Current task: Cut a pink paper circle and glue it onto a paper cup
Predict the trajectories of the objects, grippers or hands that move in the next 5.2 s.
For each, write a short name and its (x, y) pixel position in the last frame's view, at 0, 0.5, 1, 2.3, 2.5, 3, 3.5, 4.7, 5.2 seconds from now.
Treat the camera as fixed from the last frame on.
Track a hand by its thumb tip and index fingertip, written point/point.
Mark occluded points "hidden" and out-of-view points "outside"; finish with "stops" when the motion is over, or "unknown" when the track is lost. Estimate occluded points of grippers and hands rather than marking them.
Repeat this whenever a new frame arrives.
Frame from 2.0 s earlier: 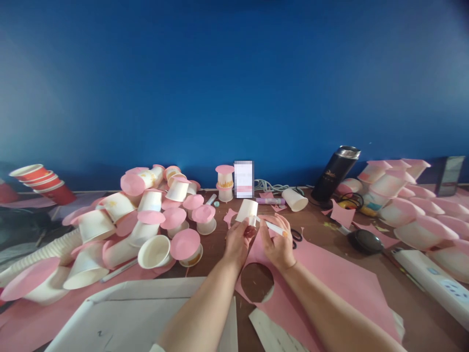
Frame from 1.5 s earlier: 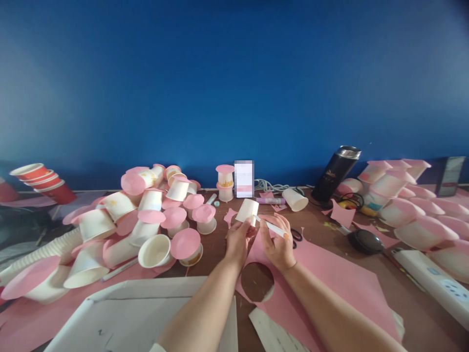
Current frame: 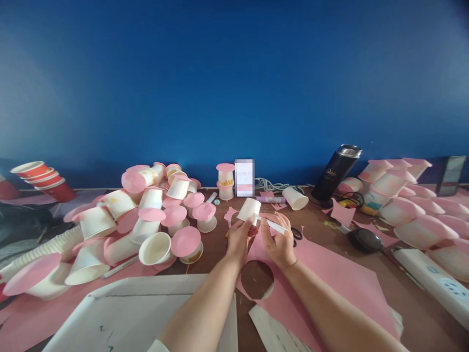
left hand: (254, 217)/(253, 224) (254, 217)/(254, 223) (256, 218)/(256, 223) (250, 218)/(248, 222) (246, 218)/(244, 220) (248, 219)/(245, 221) stops

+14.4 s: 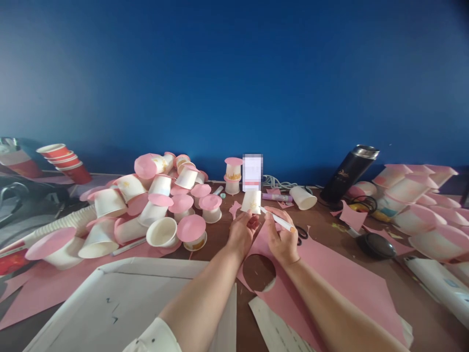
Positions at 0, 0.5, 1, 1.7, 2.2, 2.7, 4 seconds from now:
white paper cup: (251, 202) (251, 200) (260, 210) (258, 206) (262, 206) (270, 200) (268, 203)
white marker pen with orange end: (280, 221) (283, 218) (290, 216) (286, 218) (288, 218) (294, 216) (284, 212)
left hand: (252, 210)/(251, 212) (250, 209)/(251, 210) (248, 204)/(252, 208) (254, 209)/(256, 214) (250, 208)/(253, 201) (257, 210)/(256, 208) (261, 212)/(260, 215)
right hand: (269, 216)/(265, 209) (273, 214)/(269, 209) (282, 209)/(282, 201) (278, 211)/(276, 205) (278, 209)/(276, 206) (280, 206)/(282, 204) (271, 207)/(271, 200)

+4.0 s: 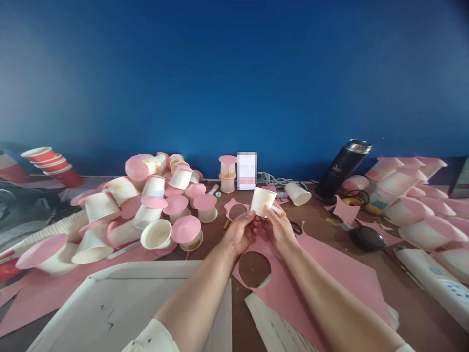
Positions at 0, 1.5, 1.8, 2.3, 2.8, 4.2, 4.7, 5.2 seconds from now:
white paper cup: (262, 201) (261, 204) (258, 204) (257, 203) (251, 199) (253, 204) stops
white marker pen with orange end: (278, 210) (279, 213) (277, 213) (276, 215) (284, 216) (276, 227) stops
left hand: (255, 211)/(254, 214) (260, 212)/(262, 208) (262, 214)/(258, 206) (260, 213)/(262, 205) (251, 207)/(254, 206) stops
right hand: (265, 206)/(265, 198) (270, 207)/(268, 199) (266, 208)/(266, 199) (265, 208)/(265, 200) (277, 210)/(279, 196) (263, 217)/(260, 209) stops

